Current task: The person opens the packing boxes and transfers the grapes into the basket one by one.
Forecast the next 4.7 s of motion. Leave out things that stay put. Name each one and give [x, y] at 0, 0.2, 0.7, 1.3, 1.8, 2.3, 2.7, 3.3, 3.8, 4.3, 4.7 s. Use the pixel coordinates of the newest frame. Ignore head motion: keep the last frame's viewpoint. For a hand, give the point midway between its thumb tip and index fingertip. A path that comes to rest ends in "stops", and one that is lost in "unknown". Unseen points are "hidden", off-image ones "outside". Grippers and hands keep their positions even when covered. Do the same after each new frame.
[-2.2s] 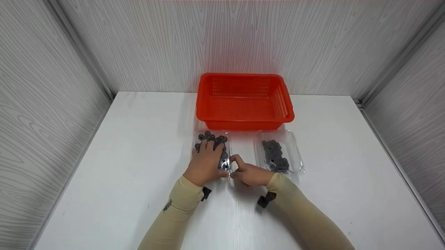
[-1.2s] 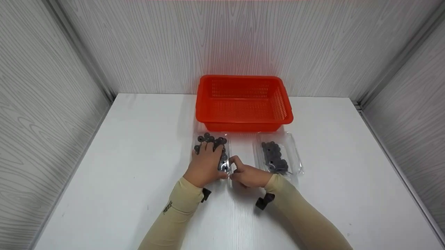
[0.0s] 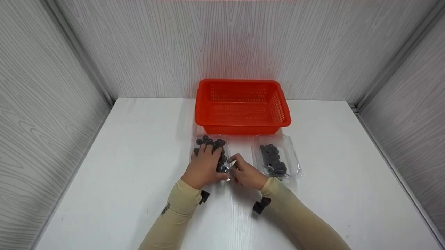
right hand: [227, 162] [228, 163] [229, 172] stops

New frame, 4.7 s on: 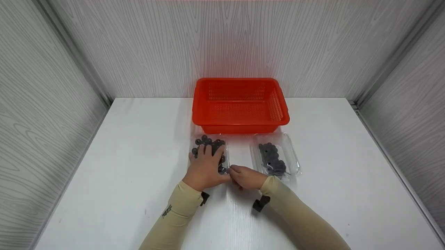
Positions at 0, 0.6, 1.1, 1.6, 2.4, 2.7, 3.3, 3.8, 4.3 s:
left hand: [225, 157] [223, 156] [222, 154] [222, 153] [219, 151] [218, 150] [216, 149] [222, 155] [222, 157]

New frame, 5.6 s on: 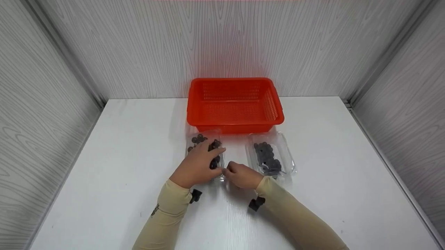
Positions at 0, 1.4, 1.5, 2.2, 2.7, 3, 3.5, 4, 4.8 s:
clear plastic clamshell box: [205, 156] [205, 157] [205, 157] [201, 158] [196, 156] [192, 157] [191, 160] stops
left hand: [221, 155] [223, 155] [222, 154] [195, 137] [163, 139] [150, 145] [160, 146] [179, 151] [182, 158]

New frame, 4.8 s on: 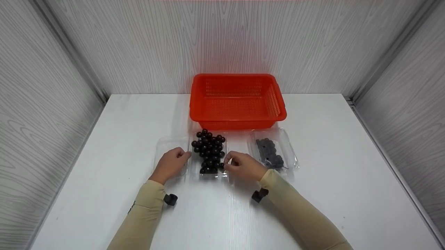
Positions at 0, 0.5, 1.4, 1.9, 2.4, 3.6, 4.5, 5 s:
right hand: [222, 163] [222, 159] [215, 150] [209, 147] [206, 145] [209, 159] [212, 160] [213, 157]

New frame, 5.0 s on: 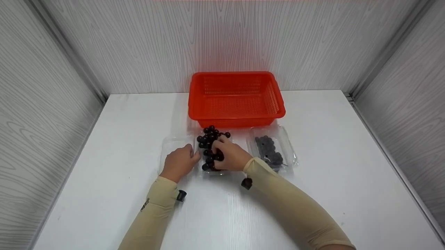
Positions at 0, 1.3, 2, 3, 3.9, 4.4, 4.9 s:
bunch of dark grapes: [213, 147] [217, 137] [231, 122] [242, 103] [219, 108] stops
left hand: [192, 152] [197, 153] [196, 152] [198, 148] [198, 147] [200, 144] [220, 145]
right hand: [212, 155] [217, 144] [230, 131] [242, 99] [245, 108] [255, 131] [257, 140]

